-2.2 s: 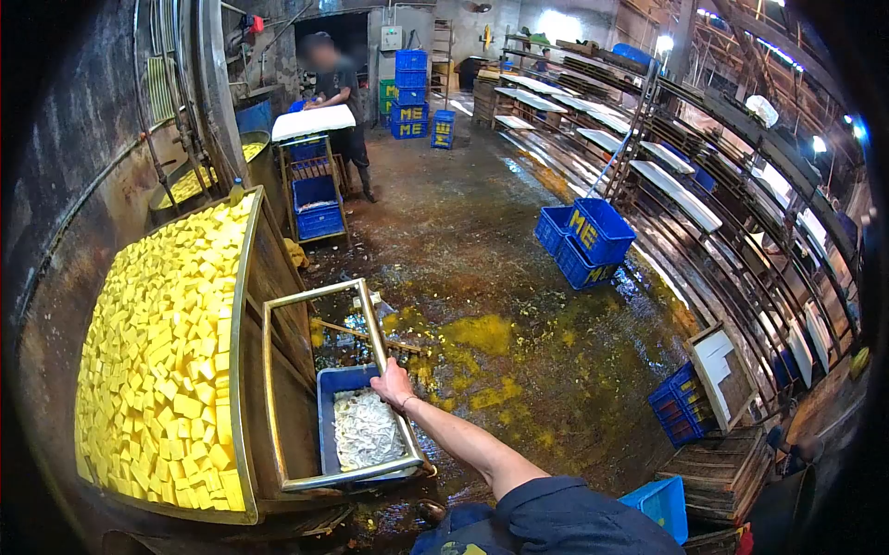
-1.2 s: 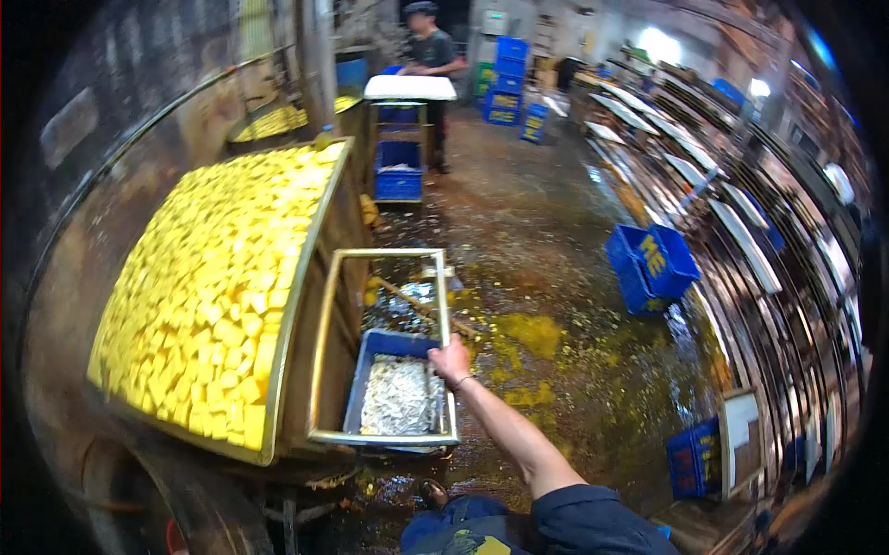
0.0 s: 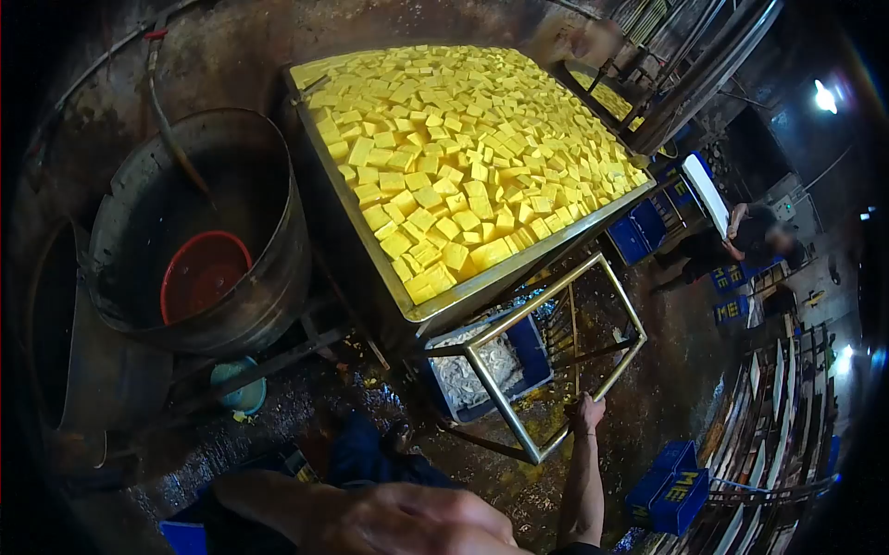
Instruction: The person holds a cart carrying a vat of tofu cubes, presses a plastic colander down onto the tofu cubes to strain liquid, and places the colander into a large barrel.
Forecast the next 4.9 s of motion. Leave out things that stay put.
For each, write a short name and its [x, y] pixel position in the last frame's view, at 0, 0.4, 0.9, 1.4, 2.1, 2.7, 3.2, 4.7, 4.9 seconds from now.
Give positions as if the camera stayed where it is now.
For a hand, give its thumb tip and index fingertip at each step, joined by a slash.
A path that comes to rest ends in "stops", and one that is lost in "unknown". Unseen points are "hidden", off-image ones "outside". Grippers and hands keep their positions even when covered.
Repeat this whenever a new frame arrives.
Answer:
left hand: outside outside [314, 411]/[317, 360] [217, 273]/[221, 266] [236, 261]/[235, 253] stops

